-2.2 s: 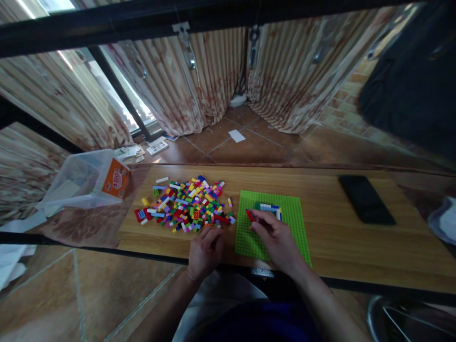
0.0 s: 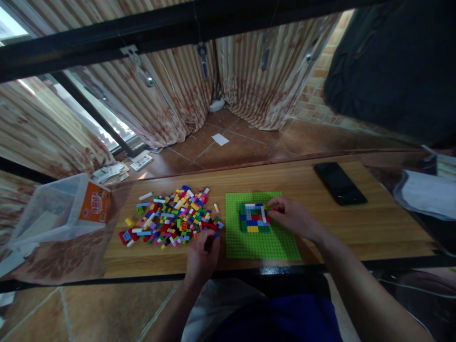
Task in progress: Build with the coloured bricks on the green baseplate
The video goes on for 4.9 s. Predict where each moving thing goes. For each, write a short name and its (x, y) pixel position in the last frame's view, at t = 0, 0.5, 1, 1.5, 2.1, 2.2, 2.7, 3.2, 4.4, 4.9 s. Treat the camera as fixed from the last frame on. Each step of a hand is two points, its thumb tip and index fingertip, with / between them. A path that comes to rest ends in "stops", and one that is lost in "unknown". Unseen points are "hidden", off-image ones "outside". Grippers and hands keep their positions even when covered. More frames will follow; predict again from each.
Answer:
right hand: (271, 213)/(267, 210) (267, 206)/(261, 206) (266, 206)/(259, 207) (264, 207)/(260, 206) (264, 208)/(259, 206) (265, 207)/(259, 206) (265, 207)/(261, 206) (266, 218)/(261, 207) (257, 216)/(257, 203) (285, 212)/(287, 203)

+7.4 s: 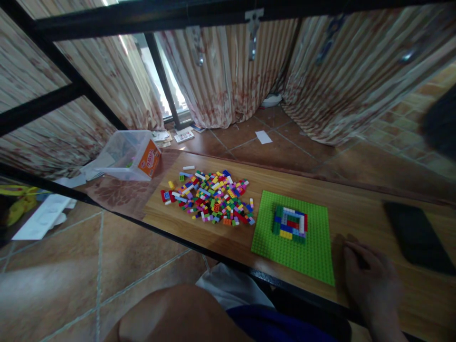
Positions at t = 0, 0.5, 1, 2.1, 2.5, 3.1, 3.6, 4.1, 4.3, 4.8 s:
right hand: (348, 250)/(346, 245) (347, 249)/(348, 245) (348, 248)/(345, 244) (345, 250)/(344, 244) (337, 236)/(337, 234) (281, 209)/(279, 205) stops

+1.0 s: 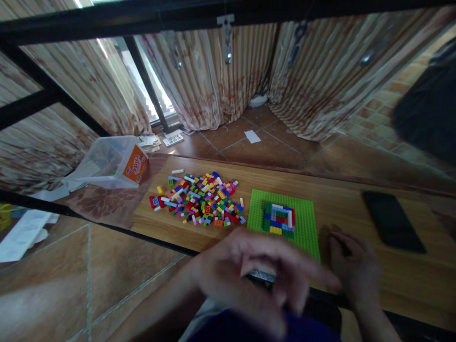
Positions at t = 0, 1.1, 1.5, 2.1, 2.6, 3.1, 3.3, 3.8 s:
left hand: (302, 305)/(307, 257) (308, 239)/(298, 209) (308, 240)/(299, 209) (295, 238)/(297, 222) (290, 238)/(297, 222) (289, 236)/(297, 223) (292, 234)/(300, 219) (290, 231)/(297, 217)
right hand: (333, 239)/(331, 235) (331, 241)/(330, 235) (324, 228)/(324, 226) (270, 207)/(268, 202) stops

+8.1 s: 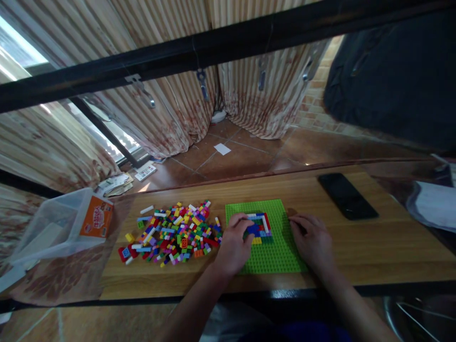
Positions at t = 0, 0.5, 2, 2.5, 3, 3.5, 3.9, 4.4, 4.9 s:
long blue brick: (253, 228) (258, 222) stops
left hand: (250, 233)/(256, 226) (256, 226)/(258, 220) (250, 223)/(251, 214) stops
right hand: (292, 223)/(289, 220) (293, 223)/(288, 220) (267, 219)/(270, 211) (266, 220)/(269, 213) (266, 218)/(269, 212) (265, 218)/(265, 213) (267, 220)/(264, 213) stops

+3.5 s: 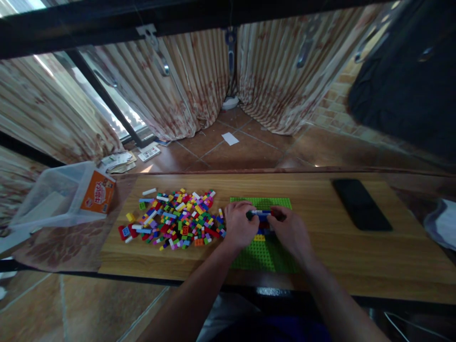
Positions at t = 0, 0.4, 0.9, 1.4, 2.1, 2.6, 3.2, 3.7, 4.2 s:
left hand: (254, 217)/(257, 212) (254, 217)/(258, 212) (254, 219)/(259, 212) (255, 219)/(259, 212) (254, 218)/(260, 212) (255, 213)/(260, 212) (256, 214)/(260, 213) (257, 216)/(259, 211) (200, 213)/(199, 205)

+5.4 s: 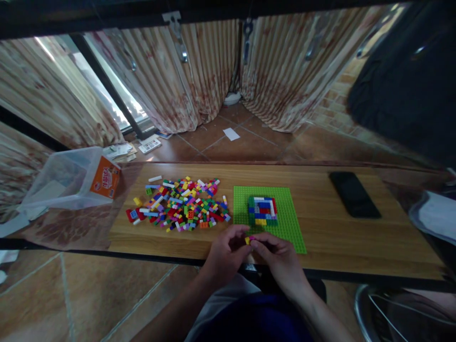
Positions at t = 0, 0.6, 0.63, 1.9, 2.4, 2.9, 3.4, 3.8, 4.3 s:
yellow brick: (248, 241) (255, 250) (255, 250) (268, 208) (268, 209) (270, 208) (269, 208) (269, 208) hidden
small pink brick: (252, 240) (259, 246) (259, 246) (310, 225) stops
left hand: (253, 246)/(251, 231) (262, 258)/(258, 245) (262, 257)/(259, 244) (266, 209)/(268, 212) (264, 210)/(264, 212) (265, 210)/(266, 212) (260, 204)/(259, 194) (268, 203)/(262, 193) (268, 204)/(265, 202)
right hand: (251, 242)/(249, 241) (260, 247)/(257, 253) (261, 247)/(258, 252) (309, 230)/(308, 228) stops

